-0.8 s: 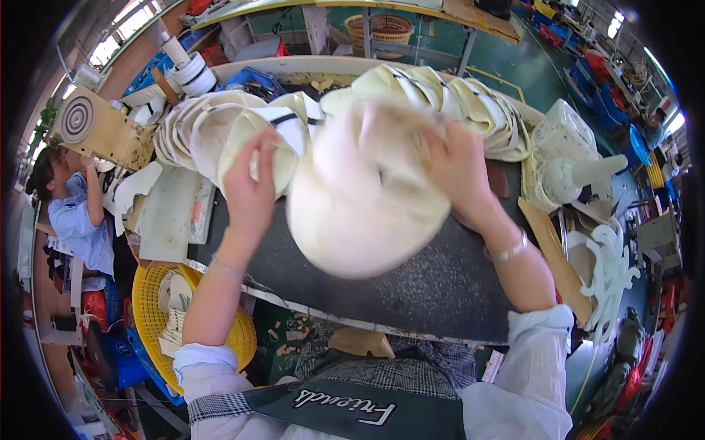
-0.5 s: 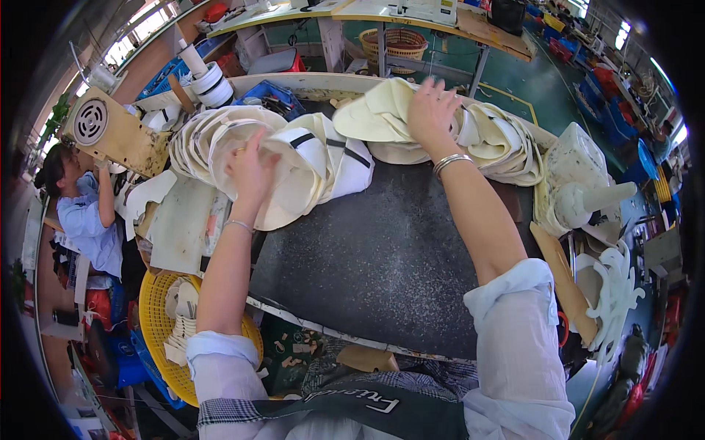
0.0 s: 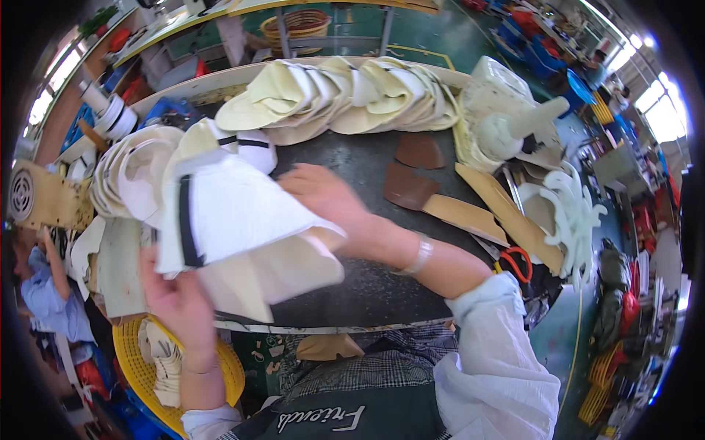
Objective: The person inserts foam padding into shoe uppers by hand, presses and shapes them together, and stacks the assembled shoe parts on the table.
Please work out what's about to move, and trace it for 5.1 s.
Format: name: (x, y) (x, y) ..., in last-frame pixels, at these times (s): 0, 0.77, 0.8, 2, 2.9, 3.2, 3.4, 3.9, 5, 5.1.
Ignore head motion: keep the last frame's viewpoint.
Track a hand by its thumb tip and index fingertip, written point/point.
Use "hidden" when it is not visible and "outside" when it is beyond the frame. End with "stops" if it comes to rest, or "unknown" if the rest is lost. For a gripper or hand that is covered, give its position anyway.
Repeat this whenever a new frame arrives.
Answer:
cream shoe upper with black heel stripe: (242, 229) (369, 263) (369, 263) (354, 262) (354, 262) (354, 262) (354, 262) (352, 268) (360, 273) (359, 273)
white foam padding strip: hidden (463, 231) (463, 230) (460, 253) (403, 263) (348, 197) (351, 223) (350, 228) (360, 233) (359, 233)
left hand: (180, 252)/(168, 240) (330, 253)/(323, 222) (331, 255)/(326, 224) (438, 313)/(447, 290) (327, 310)/(353, 297) (308, 186)/(303, 162) (322, 220)/(317, 200) (316, 238)/(327, 221) (332, 250)/(349, 234) (335, 249)/(349, 232)
right hand: (291, 217)/(279, 200) (480, 244)/(489, 240) (481, 245)/(488, 240) (444, 290)/(450, 289) (466, 232)/(438, 239) (380, 187)/(390, 198) (377, 213)/(393, 220) (372, 222)/(391, 222) (398, 246)/(385, 231) (393, 245)/(384, 230)

